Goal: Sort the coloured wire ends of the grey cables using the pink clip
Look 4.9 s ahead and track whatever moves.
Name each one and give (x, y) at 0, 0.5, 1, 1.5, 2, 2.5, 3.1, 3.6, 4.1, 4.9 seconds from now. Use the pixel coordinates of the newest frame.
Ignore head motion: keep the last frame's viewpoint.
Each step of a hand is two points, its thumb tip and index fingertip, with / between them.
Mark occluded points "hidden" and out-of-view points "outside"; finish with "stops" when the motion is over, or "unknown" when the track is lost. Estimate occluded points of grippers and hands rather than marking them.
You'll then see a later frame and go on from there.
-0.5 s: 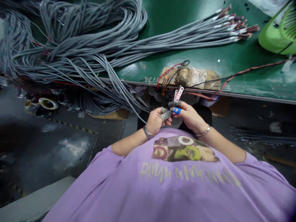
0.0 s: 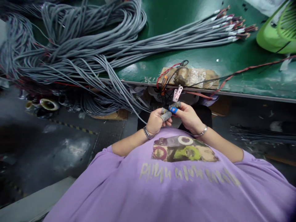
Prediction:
left hand: (173, 112)/(168, 117) (172, 111)/(167, 115) (172, 111)/(168, 116) (170, 110)/(166, 114) (174, 114)/(168, 118) (176, 121)/(171, 121) (176, 119)/(170, 121) (177, 108)/(172, 110) (177, 109)/(172, 111) (177, 109)/(170, 112)
right hand: (169, 109)/(171, 108) (170, 110)/(173, 109) (168, 108)/(171, 108) (169, 109)/(172, 109) (173, 111)/(174, 104) (173, 116)/(173, 108) (174, 110)/(174, 104) (184, 81)/(173, 95) (185, 80)/(175, 94) (179, 88)/(175, 96)

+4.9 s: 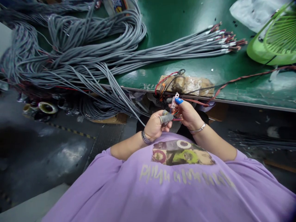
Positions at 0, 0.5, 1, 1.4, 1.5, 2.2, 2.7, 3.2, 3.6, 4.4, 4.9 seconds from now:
right hand: (176, 95)/(172, 103) (179, 90)/(172, 99) (183, 89)/(172, 98) (174, 96)/(172, 100) (175, 95)/(172, 100) (178, 90)/(173, 99) (180, 90)/(171, 100) (179, 95)/(179, 104) (182, 89)/(173, 99) (184, 87)/(172, 100) (180, 89)/(173, 99)

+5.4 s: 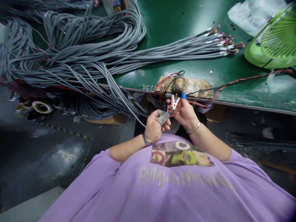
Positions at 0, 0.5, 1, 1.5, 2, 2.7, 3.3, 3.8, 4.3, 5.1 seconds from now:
left hand: (170, 112)/(165, 117) (172, 113)/(166, 118) (170, 117)/(165, 121) (168, 111)/(163, 116) (171, 116)/(166, 116) (169, 118)/(167, 118) (165, 120)/(164, 120) (176, 125)/(169, 123) (170, 116)/(167, 121) (162, 113)/(160, 117)
right hand: (182, 89)/(172, 99) (179, 89)/(172, 99) (185, 93)/(171, 104) (181, 92)/(171, 103) (181, 90)/(172, 100) (179, 90)/(171, 97) (181, 106)/(169, 111) (169, 118)/(170, 117) (170, 117)/(170, 115) (164, 114)/(166, 113)

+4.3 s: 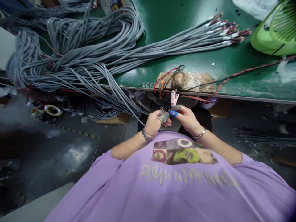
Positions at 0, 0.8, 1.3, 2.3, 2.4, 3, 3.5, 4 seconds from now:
left hand: (171, 113)/(168, 118) (163, 111)/(161, 115) (163, 112)/(162, 115) (171, 112)/(168, 117) (172, 111)/(168, 117) (173, 112)/(168, 117) (172, 115)/(168, 119) (173, 112)/(170, 117)
right hand: (170, 114)/(171, 112) (164, 111)/(167, 111) (166, 108)/(170, 111) (178, 94)/(175, 103) (180, 92)/(174, 103) (179, 87)/(172, 98) stops

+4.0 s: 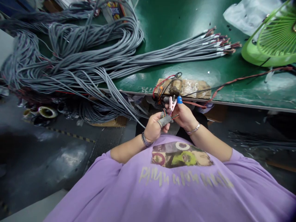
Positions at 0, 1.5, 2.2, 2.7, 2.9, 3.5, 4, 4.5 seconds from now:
left hand: (172, 117)/(168, 122) (168, 117)/(166, 122) (171, 116)/(167, 120) (171, 121)/(166, 124) (174, 125)/(167, 126) (170, 119)/(165, 123) (165, 118)/(162, 121) (170, 114)/(167, 118)
right hand: (178, 93)/(169, 104) (176, 94)/(170, 101) (175, 94)/(170, 102) (180, 101)/(170, 113) (172, 118)/(172, 120) (171, 120)/(170, 119) (178, 107)/(173, 112) (177, 91)/(169, 102)

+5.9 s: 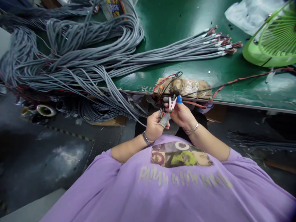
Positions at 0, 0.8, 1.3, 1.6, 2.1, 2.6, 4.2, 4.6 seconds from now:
left hand: (171, 116)/(167, 118) (169, 119)/(165, 121) (167, 117)/(165, 118) (165, 115)/(163, 117) (166, 117)/(163, 119) (167, 118)/(164, 121) (145, 95)/(144, 89) (141, 74)/(134, 67)
right hand: (179, 93)/(168, 103) (183, 91)/(169, 102) (176, 97)/(170, 102) (175, 95)/(171, 102) (176, 93)/(171, 100) (176, 93)/(171, 100) (217, 84)/(214, 81) (215, 81)/(211, 80)

